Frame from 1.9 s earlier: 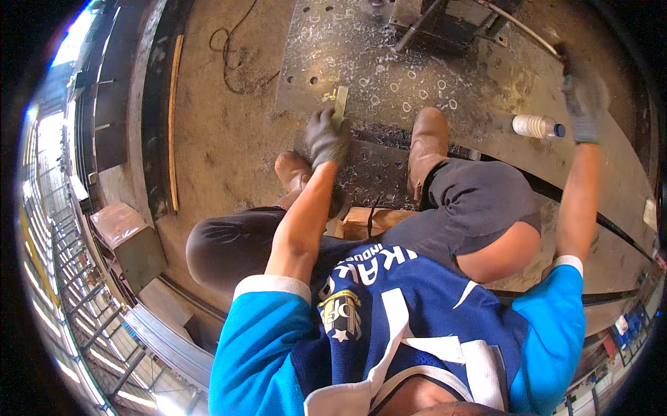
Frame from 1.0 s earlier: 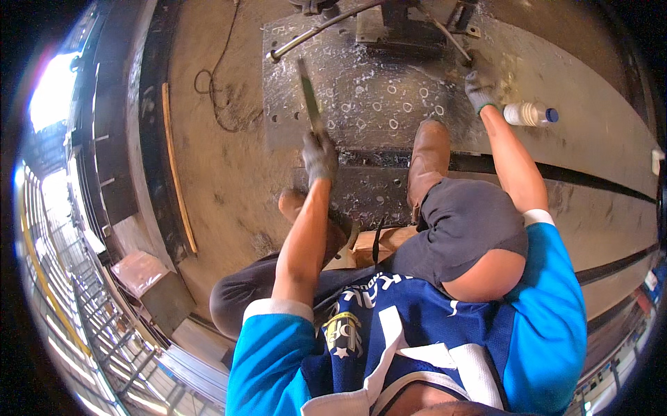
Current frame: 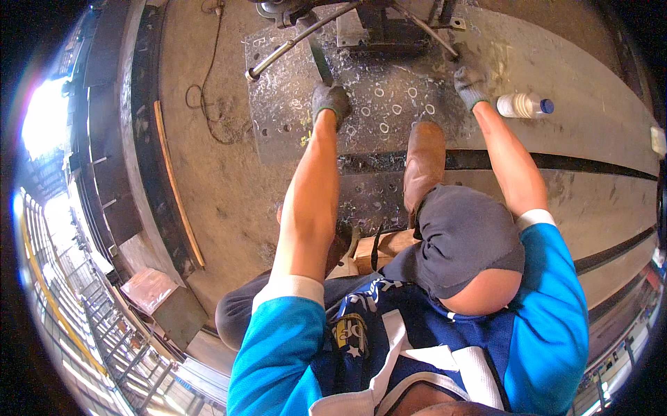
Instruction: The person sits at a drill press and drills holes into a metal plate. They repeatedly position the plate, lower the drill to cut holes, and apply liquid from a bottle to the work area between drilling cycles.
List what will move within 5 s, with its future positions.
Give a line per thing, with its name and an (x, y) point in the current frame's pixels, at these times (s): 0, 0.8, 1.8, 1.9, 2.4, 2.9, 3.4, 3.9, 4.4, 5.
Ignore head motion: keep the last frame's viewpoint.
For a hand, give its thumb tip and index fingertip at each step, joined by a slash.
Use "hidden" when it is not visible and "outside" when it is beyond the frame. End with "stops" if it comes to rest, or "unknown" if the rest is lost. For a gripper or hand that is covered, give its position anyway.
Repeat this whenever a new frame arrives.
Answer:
flat metal strip: (320, 57) (336, 92) (287, 128) (333, 123) (308, 90) (315, 59) (318, 56) (301, 49) (256, 86) (322, 80)
drill press spoked feed handle: (394, 3) outside (410, 1) outside outside outside outside outside outside outside
left hand: (336, 87)/(331, 89) (329, 113)/(331, 103) (299, 146)/(297, 146) (342, 130)/(341, 128) (312, 119)/(313, 113) (320, 78)/(322, 75) (325, 76)/(327, 75) (301, 72)/(299, 75) (277, 93)/(280, 90) (328, 106)/(324, 104)
right hand: (453, 54)/(456, 38) (471, 58)/(467, 53) (463, 58)/(464, 57) (466, 56)/(465, 55) (488, 65)/(484, 61) (496, 72)/(496, 66) (501, 73)/(499, 65) (488, 77)/(482, 70) (470, 65)/(462, 57) (466, 64)/(459, 59)

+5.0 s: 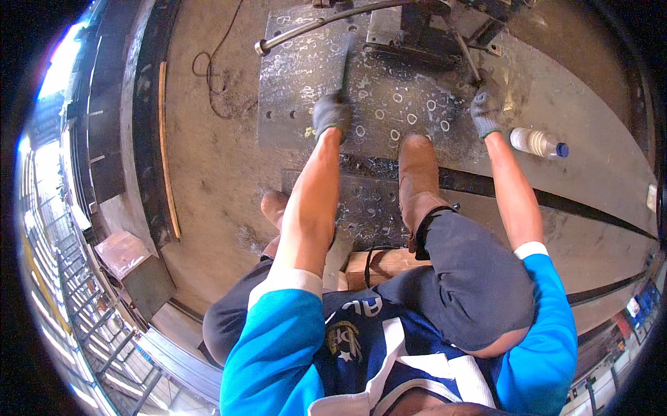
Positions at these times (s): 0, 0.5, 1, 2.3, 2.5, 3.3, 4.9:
flat metal strip: (343, 73) (297, 90) (335, 103) (327, 159) stops
drill press spoked feed handle: (436, 6) outside outside outside outside outside hidden
left hand: (341, 100)/(336, 97) (318, 104)/(319, 106) (337, 127)/(334, 124) outside outside (326, 27)/(291, 4) (532, 9)/outside
right hand: (487, 88)/(481, 81) (485, 86)/(481, 80) (501, 71)/(494, 74) (551, 87)/(546, 79) (551, 82)/(549, 74) (549, 58)/(547, 52) (530, 21)/(525, 11)

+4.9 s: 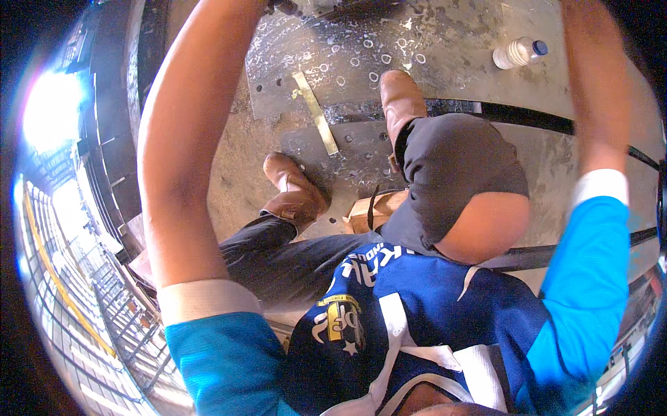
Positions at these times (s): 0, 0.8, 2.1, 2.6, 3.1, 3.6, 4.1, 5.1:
right hand: outside outside outside outside outside outside outside (531, 28)/(520, 21)

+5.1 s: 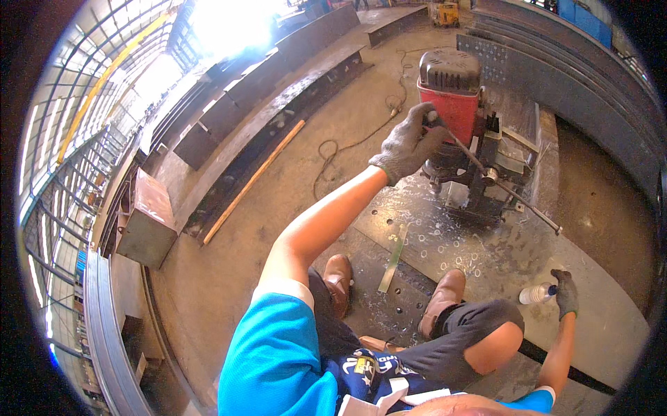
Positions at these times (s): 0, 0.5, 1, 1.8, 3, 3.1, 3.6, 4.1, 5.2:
plastic bottle with blue cap: (537, 294) (535, 297) (435, 215) (365, 199) (364, 199) (363, 198) (365, 197) (370, 192) (366, 198)
drill press spoked feed handle: (490, 175) (489, 173) (489, 173) (514, 185) (557, 189) (558, 188) (552, 187) stops
left hand: (439, 132)/(429, 112) (394, 202)/(391, 177) (438, 243)/(443, 190) (368, 218)/(370, 197) (368, 215)/(367, 200) (367, 215)/(366, 201) (367, 214)/(367, 199) (371, 211)/(372, 194) (367, 215)/(367, 200)
right hand: (559, 278)/(555, 272) (544, 278)/(546, 279) (460, 203)/(454, 195) (397, 133)/(386, 133) (404, 140)/(399, 138) (405, 141)/(399, 139) (399, 143)/(393, 140) stops

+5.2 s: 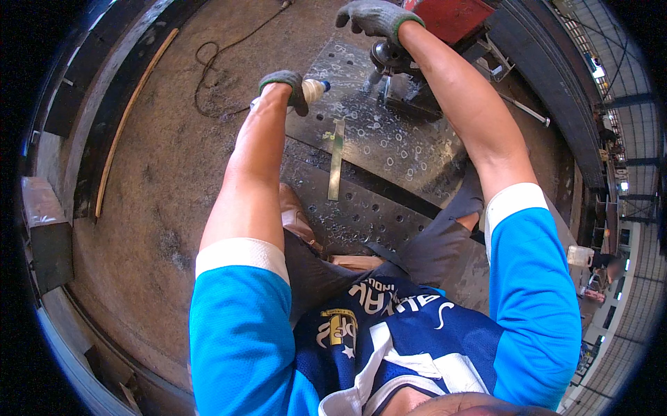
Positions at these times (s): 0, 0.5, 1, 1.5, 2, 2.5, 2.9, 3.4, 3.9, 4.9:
drill press spoked feed handle: (508, 99) (509, 96) (516, 105) (517, 106) (518, 106) (519, 106) (516, 104) (507, 98) stops

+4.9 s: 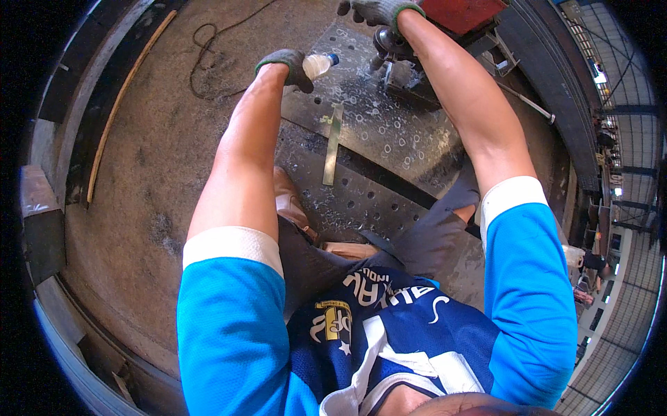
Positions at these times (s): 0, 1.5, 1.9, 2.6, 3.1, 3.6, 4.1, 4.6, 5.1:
plastic bottle with blue cap: (307, 69) (308, 70) (300, 77) (308, 67) (306, 74) (302, 77) (297, 82) (294, 87) (305, 86)
drill press spoked feed handle: (509, 89) (522, 96) (518, 94) (519, 95) (526, 100) (514, 90) (502, 84) stops
left hand: (305, 91)/(302, 69) (302, 91)/(300, 70) (295, 96)/(294, 77) (303, 91)/(302, 68) (302, 100)/(299, 78) (298, 98)/(296, 79) (294, 104)/(289, 86) (291, 108)/(289, 89) (304, 108)/(300, 89)
right hand: (354, 12)/(344, 11) (348, 16)/(343, 13) (352, 17)/(341, 12) (342, 17)/(342, 16) (340, 20)/(340, 18) (350, 24)/(338, 19) (352, 37)/(339, 25) (347, 29)/(337, 24) (344, 25)/(338, 22)

